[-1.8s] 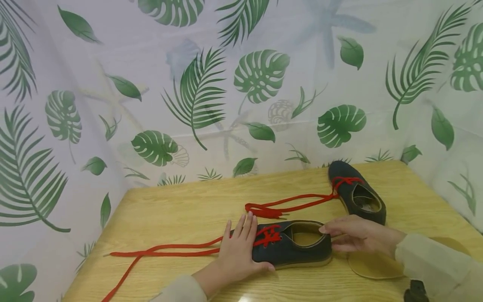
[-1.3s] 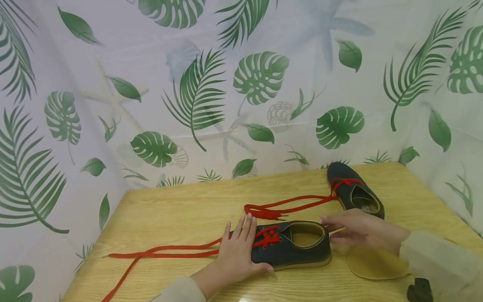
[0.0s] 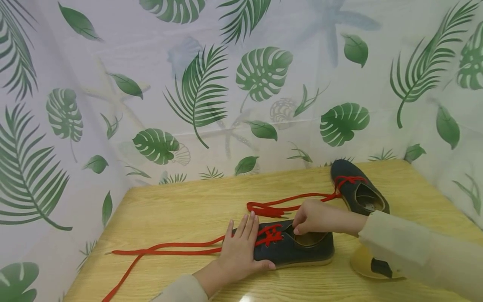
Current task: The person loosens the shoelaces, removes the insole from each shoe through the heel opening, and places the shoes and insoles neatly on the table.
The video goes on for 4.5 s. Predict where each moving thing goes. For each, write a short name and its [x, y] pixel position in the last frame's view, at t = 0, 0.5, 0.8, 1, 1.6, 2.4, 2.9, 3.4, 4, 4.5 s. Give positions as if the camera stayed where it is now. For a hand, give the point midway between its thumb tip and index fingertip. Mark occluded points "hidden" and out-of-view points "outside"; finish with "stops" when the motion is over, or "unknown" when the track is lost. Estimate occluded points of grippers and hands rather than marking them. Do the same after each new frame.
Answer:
tan insole: [307, 239] hidden hidden hidden [308, 235] [308, 229] [307, 229] [310, 225] [315, 223] [318, 221]
right hand: [296, 226] [302, 235] [303, 231] [307, 230] [305, 224] [309, 209] [318, 218] [332, 212] [346, 208] [338, 210]

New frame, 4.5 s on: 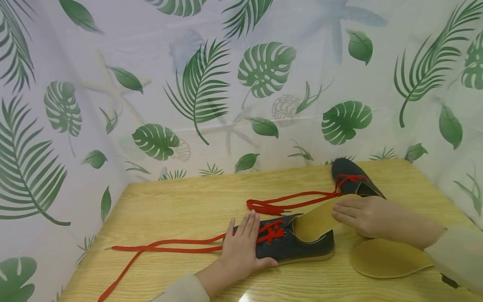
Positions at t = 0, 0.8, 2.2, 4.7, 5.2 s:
tan insole: [318, 220] [325, 214] [338, 208] hidden hidden

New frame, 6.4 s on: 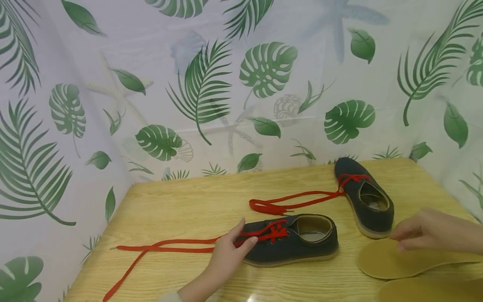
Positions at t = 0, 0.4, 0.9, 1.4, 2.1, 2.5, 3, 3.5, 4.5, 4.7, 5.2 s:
navy shoe with red laces: [285, 240] [285, 240] [285, 240] [285, 240] [284, 240] [284, 237] [285, 230] [288, 226] [307, 210] [312, 207] [322, 203]
left hand: [258, 220] [258, 230] [279, 251] [296, 249] [312, 238] [311, 235] [302, 238] [297, 233] [303, 213] [307, 209] [318, 205]
right hand: [387, 237] [359, 220] [337, 212] [318, 209] [310, 213] [311, 214] [311, 217] [312, 222] [328, 209] [333, 205] [340, 202]

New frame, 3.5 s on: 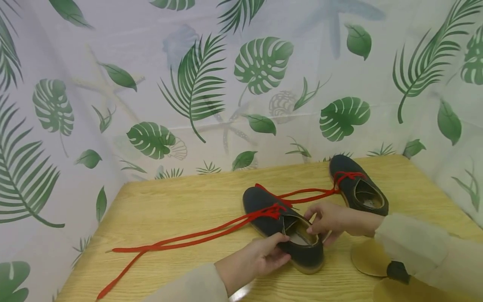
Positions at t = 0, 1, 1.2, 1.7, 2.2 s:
navy shoe with red laces: [284, 225] [303, 209] [307, 206] [317, 201] [320, 200]
left hand: [292, 231] [298, 212] [303, 207] [313, 203] [314, 200]
right hand: [307, 221] [323, 207] [329, 203] [335, 200] [337, 198]

